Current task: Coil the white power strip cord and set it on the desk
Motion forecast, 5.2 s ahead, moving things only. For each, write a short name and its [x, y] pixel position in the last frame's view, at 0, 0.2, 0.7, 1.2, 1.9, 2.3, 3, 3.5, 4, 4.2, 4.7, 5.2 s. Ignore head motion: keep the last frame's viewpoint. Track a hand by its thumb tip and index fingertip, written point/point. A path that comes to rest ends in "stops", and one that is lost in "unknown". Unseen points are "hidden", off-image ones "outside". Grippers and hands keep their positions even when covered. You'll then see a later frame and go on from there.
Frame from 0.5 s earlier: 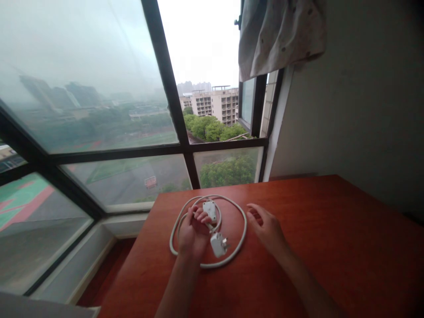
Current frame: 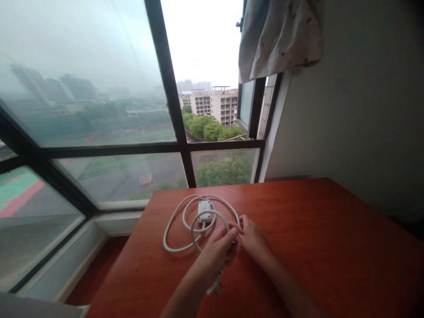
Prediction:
white power strip with cord: [204, 224] [204, 225] [203, 221] [204, 217] [200, 220] [182, 238] [173, 247] [194, 226] [209, 223] [211, 223] [209, 228] [211, 237]
left hand: [237, 227]/[241, 234] [249, 250]/[249, 257] [237, 232]/[236, 239] [234, 218]/[240, 221] [209, 213]/[213, 227] [156, 242]/[155, 271] unknown
right hand: [234, 228]/[238, 225] [239, 217]/[241, 213] [240, 213]/[240, 209] [237, 221]/[235, 216] [242, 217]/[238, 214] [224, 226]/[223, 221] [178, 222]/[180, 227] [221, 231]/[218, 230] [225, 256]/[209, 255] [228, 256]/[215, 255] [241, 254]/[237, 246] [232, 213]/[229, 211]

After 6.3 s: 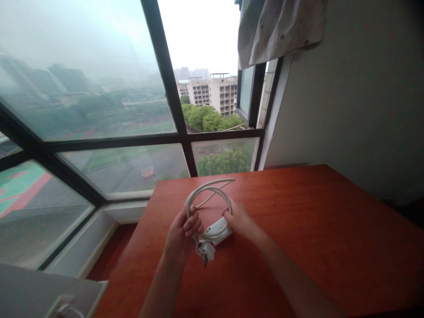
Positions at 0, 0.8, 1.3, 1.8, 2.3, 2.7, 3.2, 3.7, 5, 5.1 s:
white power strip with cord: [211, 221] [213, 229] [213, 237] [217, 233] [205, 225] [196, 219] [203, 224] [214, 219] [221, 226] [221, 228]
left hand: [193, 209]/[194, 213] [196, 214]/[197, 220] [208, 210]/[213, 227] [208, 211]/[211, 226] [167, 203]/[168, 220] [146, 195]/[149, 213] [153, 191]/[161, 204] [173, 197]/[176, 209] [185, 201]/[192, 209] [186, 200]/[193, 209]
right hand: [226, 213]/[221, 203] [229, 202]/[226, 188] [217, 218]/[207, 215] [216, 211]/[213, 215] [224, 196]/[219, 192] [204, 204]/[202, 204] [224, 194]/[223, 199] [239, 186]/[242, 187] [227, 212]/[221, 199] [228, 210]/[223, 198]

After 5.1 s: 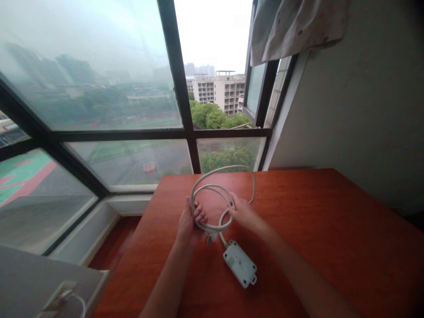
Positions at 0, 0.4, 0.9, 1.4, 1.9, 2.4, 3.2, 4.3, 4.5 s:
white power strip with cord: [224, 225] [224, 226] [227, 231] [229, 241] [232, 246] [226, 232] [220, 232] stops
left hand: [190, 196]/[197, 205] [194, 196]/[198, 208] [192, 202]/[195, 214] [186, 206]/[190, 218] [216, 246]/[215, 258] [195, 231]/[200, 246] [187, 216]/[189, 228] [191, 215]/[196, 228] [186, 219]/[187, 230]
right hand: [231, 208]/[227, 196] [231, 208]/[226, 197] [264, 204]/[255, 192] [278, 227]/[270, 221] [255, 212]/[248, 207] [245, 186]/[244, 183] [240, 203]/[238, 203] [237, 212]/[235, 220] [234, 218]/[233, 221]

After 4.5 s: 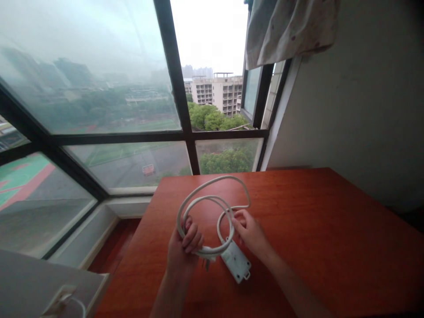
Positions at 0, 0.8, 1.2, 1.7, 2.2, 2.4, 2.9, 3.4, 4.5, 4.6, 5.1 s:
white power strip with cord: [217, 230] [233, 246] [231, 218] [229, 219] [226, 216] [226, 221] [222, 228] [217, 232] [224, 229] [224, 230] [224, 227]
left hand: [185, 219]/[186, 230] [160, 209]/[166, 222] [206, 214]/[209, 226] [210, 216]/[215, 231] [194, 210]/[200, 220] [201, 213]/[203, 221] [202, 219]/[200, 223] [200, 222]/[199, 228] [199, 225]/[200, 231] [200, 224]/[201, 231] [203, 221]/[204, 226]

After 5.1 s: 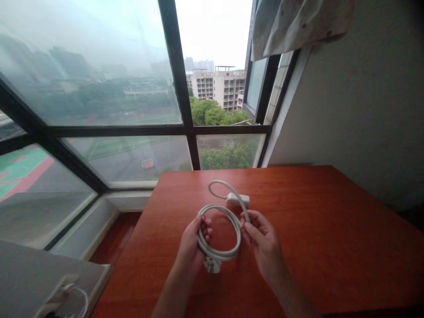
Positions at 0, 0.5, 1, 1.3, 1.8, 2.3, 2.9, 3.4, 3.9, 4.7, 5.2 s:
white power strip with cord: [225, 222] [236, 213] [267, 238] [252, 228] [227, 241] [226, 235] [236, 217] [245, 216] [244, 219] [243, 222] [232, 195]
left hand: [204, 216]/[205, 221] [202, 217]/[203, 223] [204, 215]/[203, 221] [206, 211]/[207, 216] [208, 209]/[209, 214] [195, 210]/[194, 214] [199, 210]/[198, 216] [222, 208]/[220, 207] [229, 209]/[228, 202] [215, 204]/[214, 206] [224, 210]/[224, 211]
right hand: [246, 222]/[243, 217] [301, 200]/[292, 205] [277, 185]/[270, 193] [269, 185]/[266, 196] [231, 204]/[231, 211] [239, 202]/[233, 201] [245, 186]/[242, 188] [235, 195]/[235, 202] [230, 202]/[227, 206] [288, 234]/[290, 205] [270, 179]/[266, 177]

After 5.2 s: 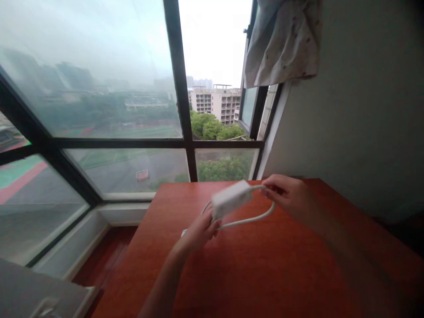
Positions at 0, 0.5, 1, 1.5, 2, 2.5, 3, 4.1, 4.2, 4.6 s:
white power strip with cord: [229, 207] [221, 217] [236, 233] [233, 228] [237, 227] [251, 227] [238, 226] [225, 238] [225, 234] [228, 236]
left hand: [221, 221]/[220, 223] [204, 217]/[204, 223] [207, 218]/[209, 226] [211, 218]/[212, 226] [203, 215]/[200, 221] [197, 215]/[194, 222] [204, 211]/[201, 219] [208, 227]/[212, 233] [207, 227]/[211, 234] [199, 217]/[204, 223]
right hand: [262, 191]/[258, 189] [258, 181]/[259, 184] [250, 201]/[250, 209] [263, 193]/[257, 195] [293, 191]/[284, 191] [295, 186]/[290, 193] [272, 200]/[261, 206] [229, 215]/[221, 209] [229, 206]/[226, 205] [228, 208]/[230, 212]

